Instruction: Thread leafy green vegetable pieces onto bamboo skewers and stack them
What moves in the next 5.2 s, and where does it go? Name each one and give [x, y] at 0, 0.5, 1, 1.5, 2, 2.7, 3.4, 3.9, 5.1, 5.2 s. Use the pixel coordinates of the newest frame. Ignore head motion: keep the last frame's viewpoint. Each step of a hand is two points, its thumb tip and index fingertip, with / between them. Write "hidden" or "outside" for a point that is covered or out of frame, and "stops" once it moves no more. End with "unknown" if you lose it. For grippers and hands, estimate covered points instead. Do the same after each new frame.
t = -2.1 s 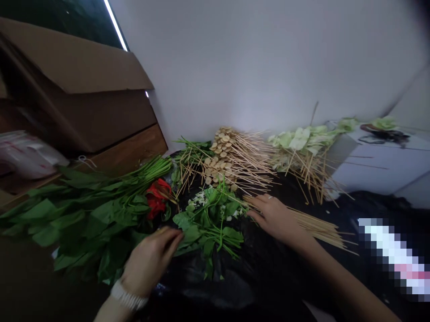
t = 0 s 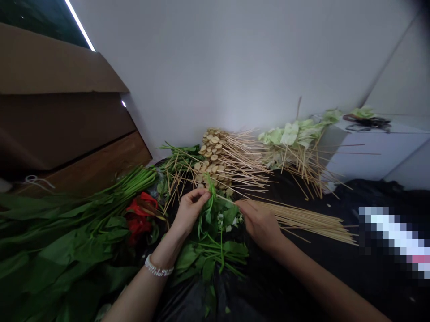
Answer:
bamboo skewer: [232, 202] [260, 177] [260, 176] [257, 179] [229, 205] [230, 206] [230, 207] [229, 208] stops
leafy green sprig: [210, 213] [233, 170] [233, 171] [236, 181] [206, 211] [206, 210] [206, 210] [206, 211] [204, 214] [204, 214]
leafy green sprig: hidden hidden [216, 246] [208, 198] [189, 223] [189, 224] [188, 224] [190, 224] [196, 224] [195, 224]
left hand: [211, 194]/[209, 193] [220, 249]/[230, 253] [231, 248]/[229, 244] [191, 186]/[190, 179] [194, 187]/[195, 184] [199, 189]/[200, 188] [199, 189]/[200, 187] [201, 190]/[201, 189] [204, 193]/[205, 188] [207, 197]/[207, 188]
right hand: [245, 210]/[234, 205] [269, 187]/[262, 181] [268, 187]/[261, 181] [263, 190]/[256, 185] [240, 212]/[232, 211] [239, 213]/[231, 211] [239, 213]/[230, 211] [238, 214]/[230, 213] [236, 215]/[228, 214] [235, 216]/[227, 215]

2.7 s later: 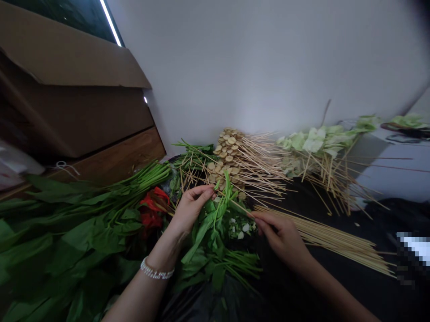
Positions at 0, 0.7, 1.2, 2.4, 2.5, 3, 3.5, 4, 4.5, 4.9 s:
bamboo skewer: [246, 211] [246, 212] [245, 213] [241, 213] [241, 213] [240, 215] [240, 216] [242, 214] [268, 192] [245, 208]
leafy green sprig: [220, 213] [220, 213] [220, 213] [218, 216] [218, 216] [216, 219] [215, 219] [215, 220] [241, 184] [250, 179]
leafy green sprig: [203, 225] [202, 225] [204, 225] [210, 226] [210, 226] [209, 229] [209, 228] [209, 230] [232, 188] [237, 184]
left hand: [216, 190]/[215, 188] [216, 190]/[215, 188] [218, 191]/[216, 190] [221, 195]/[220, 189] [224, 199]/[223, 189] [228, 206]/[227, 205] [230, 209]/[228, 210] [227, 205]/[229, 209] [204, 182]/[212, 179] [242, 215]/[245, 207]
right hand: [257, 220]/[247, 216] [256, 220]/[246, 217] [255, 222]/[245, 218] [252, 222]/[243, 219] [251, 223]/[242, 220] [252, 226]/[240, 220] [251, 225]/[240, 221] [254, 224]/[241, 217] [274, 204]/[266, 200] [253, 217]/[246, 216]

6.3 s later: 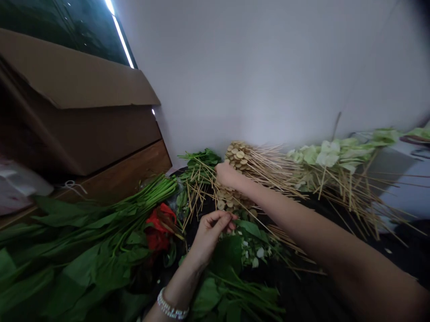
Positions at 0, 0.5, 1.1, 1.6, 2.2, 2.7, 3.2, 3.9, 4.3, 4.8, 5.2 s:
leafy green sprig: [197, 160] [206, 160] stops
bamboo skewer: hidden hidden hidden [281, 207] [258, 220] [257, 219] [257, 225] [259, 229] [257, 230] [260, 223] [287, 219]
leafy green sprig: hidden hidden hidden [251, 228] [238, 238] [246, 240] [248, 236] [249, 236] [249, 237] [245, 240] [291, 247]
left hand: [231, 215]/[237, 219] [256, 257]/[255, 261] [258, 285]/[260, 282] [246, 229]/[245, 230] [241, 222]/[238, 215] [241, 220]/[243, 210] [238, 219]/[238, 213] [241, 223]/[240, 219] [248, 229]/[247, 226] [247, 226]/[245, 218] [267, 283]/[266, 278]
right hand: [214, 175]/[216, 174] [271, 214]/[262, 216] [294, 230]/[292, 231] [289, 221]/[283, 220] [273, 239]/[259, 227] [273, 238]/[260, 226] [276, 237]/[261, 225] [274, 241]/[260, 228] [267, 241]/[257, 230] [275, 233]/[264, 226] [289, 221]/[278, 217]

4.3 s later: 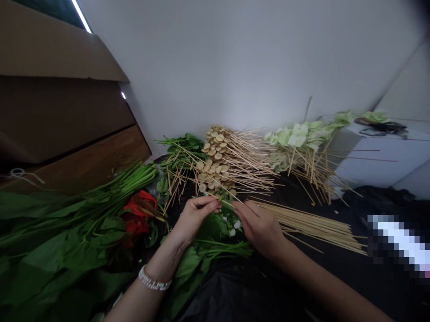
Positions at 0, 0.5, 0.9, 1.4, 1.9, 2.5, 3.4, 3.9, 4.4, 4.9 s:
bamboo skewer: [231, 205] [234, 198] [257, 193] [254, 189] [231, 200] stops
leafy green sprig: [224, 211] [220, 214] [259, 215] [279, 188] [220, 222] stops
leafy green sprig: hidden hidden [208, 258] [201, 238] [200, 233] [196, 234] [196, 232] [198, 232] [197, 225] [196, 225]
left hand: [222, 204]/[223, 203] [222, 201]/[221, 196] [239, 248]/[239, 244] [217, 201]/[216, 200] [208, 192]/[206, 191] stops
right hand: [239, 213]/[231, 205] [246, 206]/[237, 201] [259, 194]/[250, 192] [258, 196]/[249, 192] [244, 209]/[235, 205] stops

